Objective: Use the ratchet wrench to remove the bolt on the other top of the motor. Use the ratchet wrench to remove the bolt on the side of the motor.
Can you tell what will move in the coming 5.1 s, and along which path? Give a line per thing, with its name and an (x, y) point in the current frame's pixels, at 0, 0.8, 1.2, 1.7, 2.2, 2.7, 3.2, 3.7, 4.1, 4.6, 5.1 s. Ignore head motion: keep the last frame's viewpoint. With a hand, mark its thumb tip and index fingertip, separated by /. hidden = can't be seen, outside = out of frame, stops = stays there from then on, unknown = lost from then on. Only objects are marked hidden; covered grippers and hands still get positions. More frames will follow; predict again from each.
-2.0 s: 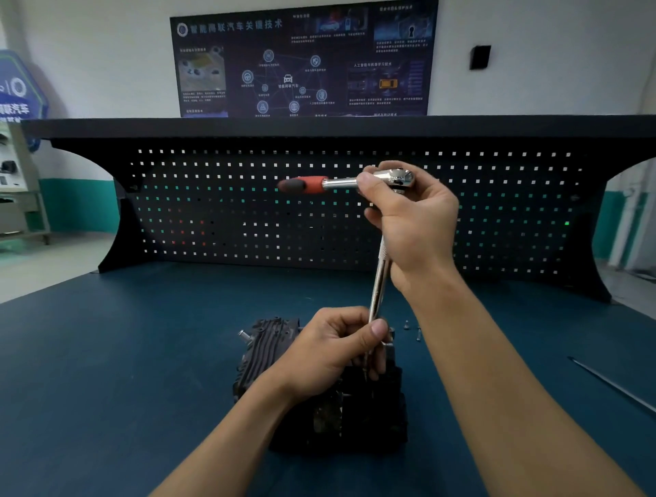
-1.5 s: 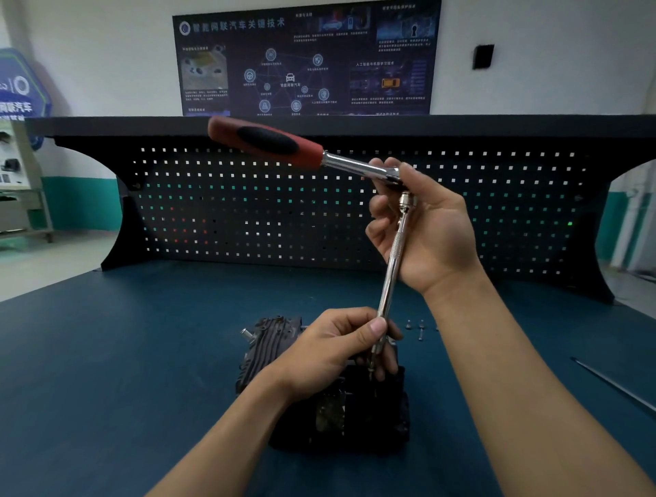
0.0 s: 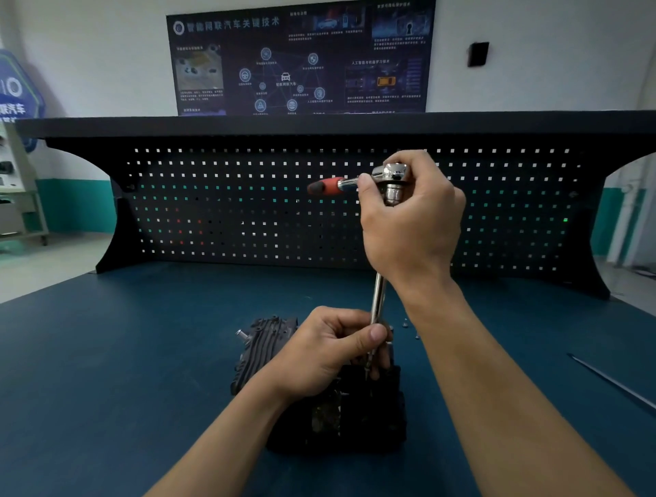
red-handled ratchet wrench with extension bar: (387, 176) (385, 182) (382, 177) (394, 177) (438, 193) (496, 187) (480, 283) (490, 307) (486, 339) (484, 341) (480, 340)
chrome bit socket: (370, 357) (371, 359) (371, 359) (374, 361) (376, 342) (472, 365) (511, 432) (536, 453) (549, 446) hidden hidden
left hand: (385, 327)/(392, 342) (382, 318)/(398, 338) (384, 321)/(397, 339) (386, 327)/(395, 343) (378, 369)/(400, 338) (367, 343)/(369, 314) (369, 336)/(365, 313) (363, 319)/(355, 313) (415, 319)/(408, 308) (412, 326)/(414, 323) (399, 330)/(403, 321)
right hand: (365, 171)/(380, 169) (393, 168)/(380, 164) (392, 166)/(375, 166) (372, 162)/(378, 171) (414, 176)/(417, 176) (465, 176)/(469, 177) (460, 278)/(453, 274) (488, 318)/(476, 297) (485, 354)/(476, 325) (486, 357)/(482, 331) (479, 355)/(480, 336)

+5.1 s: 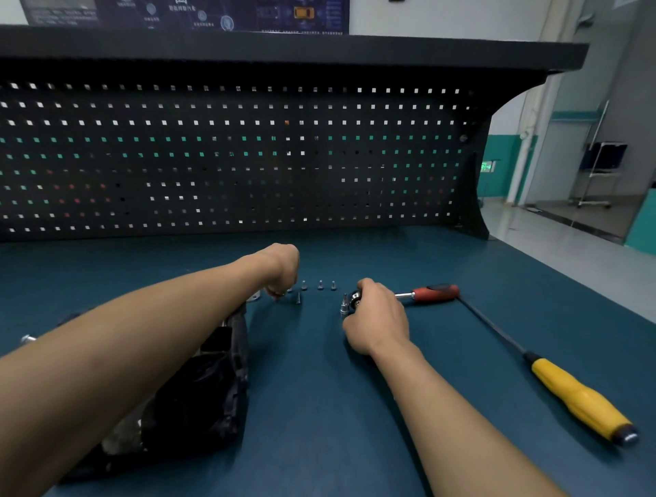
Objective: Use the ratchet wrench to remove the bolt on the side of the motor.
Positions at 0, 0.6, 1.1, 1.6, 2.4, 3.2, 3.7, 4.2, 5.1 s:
red-handled ratchet wrench with extension bar: (355, 298) (354, 299) (348, 304) (319, 329) (319, 329) (319, 329) (319, 329) (356, 299) (379, 164)
black plastic valve fitting: (199, 367) (199, 367) (199, 367) (183, 368) (169, 350) (334, 247) (382, 275) (369, 285) (369, 285)
chrome bit socket: hidden hidden hidden hidden (400, 401) (400, 401) (400, 401) (402, 401) (315, 361)
left hand: (278, 296)/(285, 286) (282, 302)/(294, 293) (202, 282)/(197, 287) (169, 393)/(175, 374) (161, 348)/(180, 342) (323, 251)/(325, 243) (375, 283)/(358, 275) (287, 248)/(276, 249) (278, 292)/(286, 316)
right hand: (355, 313)/(358, 293) (352, 311)/(356, 292) (353, 314)/(350, 309) (178, 366)/(200, 372) (180, 338)/(203, 361) (358, 230)/(332, 272) (426, 260)/(395, 295) (364, 326)/(369, 332) (358, 214)/(354, 238)

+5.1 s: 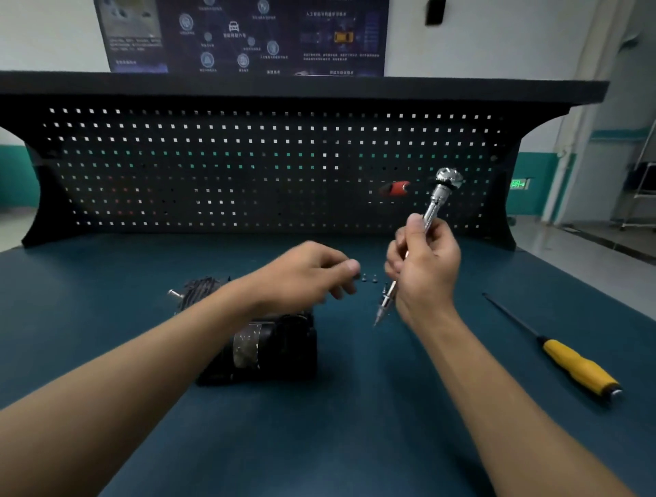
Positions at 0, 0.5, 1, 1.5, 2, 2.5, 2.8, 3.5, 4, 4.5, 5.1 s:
red-handled ratchet wrench with extension bar: (444, 182) (487, 199) (500, 215) (502, 215) (502, 222) (486, 229) (474, 228) (513, 220) (514, 224) (495, 232) (401, 204)
chrome bit socket: (383, 307) hidden hidden hidden hidden (364, 298) stops
chrome bit socket: (386, 294) (386, 294) (386, 294) (386, 294) (386, 294) (386, 294) (382, 292) (368, 288) (373, 293) (374, 296) hidden
left hand: (356, 264)/(357, 283) (404, 278)/(393, 308) (420, 271)/(393, 303) (348, 279)/(336, 287) (369, 309)/(361, 301) (385, 300)/(373, 282) (394, 305)/(386, 300) (366, 292)/(372, 289) (373, 290)/(380, 295) (377, 292)/(386, 295) (323, 243)/(295, 271)
right hand: (413, 215)/(409, 231) (445, 206)/(437, 236) (452, 212)/(447, 242) (463, 218)/(461, 245) (457, 226)/(458, 253) (445, 237)/(449, 261) (435, 238)/(443, 266) (461, 217)/(453, 253) (463, 217)/(456, 254) (451, 225)/(446, 260) (379, 222)/(379, 249)

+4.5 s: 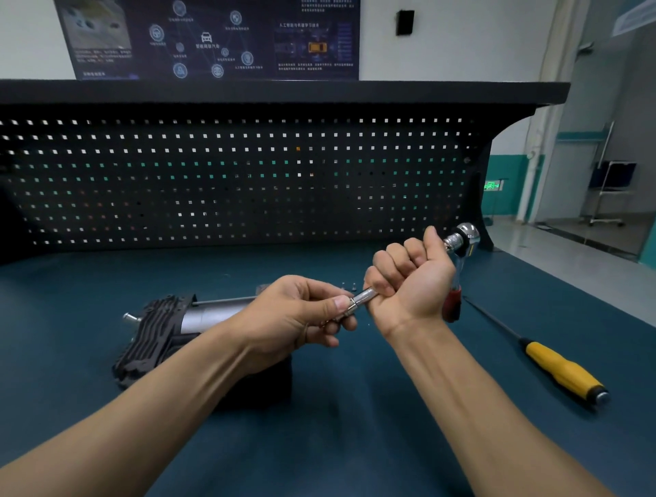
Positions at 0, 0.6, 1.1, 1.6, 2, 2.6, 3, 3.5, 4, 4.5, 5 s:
red-handled ratchet wrench with extension bar: (465, 236) (373, 213) (328, 250) (382, 314) (405, 329) (425, 297) (421, 261) (369, 256) (358, 260) (372, 266) (372, 266)
black and silver motor assembly: (205, 350) (205, 350) (205, 350) (209, 353) (214, 349) (228, 311) (217, 326) (211, 324) (219, 320) stops
chrome bit socket: (346, 308) hidden hidden (238, 350) (267, 357) (285, 311) (304, 268) (252, 274) (237, 270) (249, 277) (245, 273)
left hand: (349, 305)/(360, 307) (288, 254)/(258, 287) (228, 276)/(213, 303) (213, 408)/(220, 330) (247, 399)/(234, 328) (254, 331)/(244, 302) (276, 287)/(254, 297) (241, 273)/(235, 274) (241, 292)/(239, 263) (239, 288)/(229, 264) (235, 278)/(229, 262)
right hand: (424, 229)/(420, 266) (346, 229)/(347, 259) (304, 238)/(314, 262) (358, 303)/(375, 314) (379, 315)/(396, 328) (405, 284)/(421, 297) (408, 250)/(418, 264) (352, 246)/(364, 258) (342, 249)/(353, 263) (358, 254)/(371, 268) (357, 254)/(370, 268)

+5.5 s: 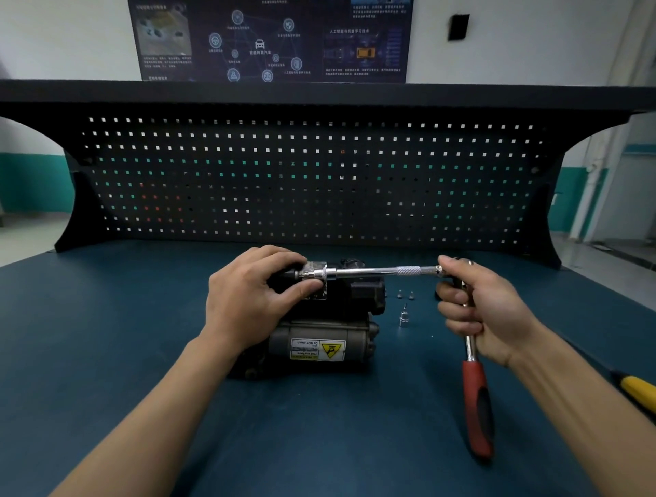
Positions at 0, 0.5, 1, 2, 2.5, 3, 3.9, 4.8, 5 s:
red-handled ratchet wrench with extension bar: (453, 275) (453, 275) (454, 276) (462, 286) (460, 294) (454, 292) (443, 277) (445, 280) (450, 284)
left hand: (317, 277)/(306, 260) (319, 274)/(307, 259) (319, 271)/(306, 255) (488, 395)/(493, 290) (528, 334)/(505, 311) (404, 280)/(378, 227) (321, 281)/(306, 251) (317, 268)/(308, 252) (317, 269)/(307, 252)
right hand: (436, 259)/(454, 276) (440, 253)/(452, 276) (438, 255)/(455, 276) (450, 262)/(420, 269) unknown

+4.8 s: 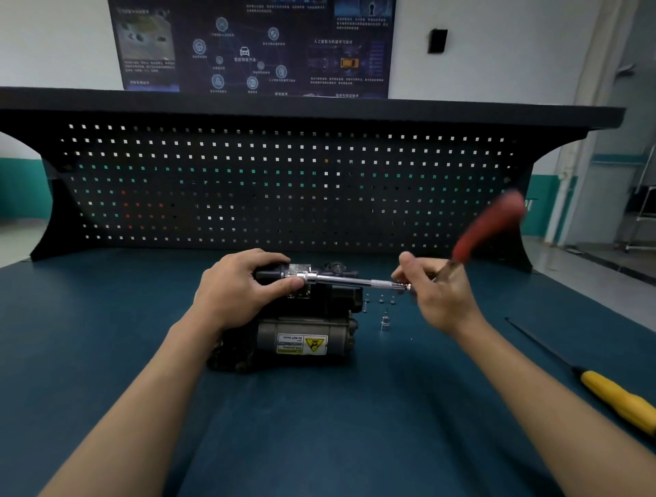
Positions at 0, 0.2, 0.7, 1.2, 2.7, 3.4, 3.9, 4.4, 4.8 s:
right hand: (401, 248)/(393, 280) (405, 239)/(391, 272) (401, 271)/(395, 292) (389, 289)/(393, 292) (413, 242)/(389, 281) (398, 281)/(408, 288) (393, 289)/(389, 273) (392, 284)/(391, 269) (404, 251)/(395, 286)

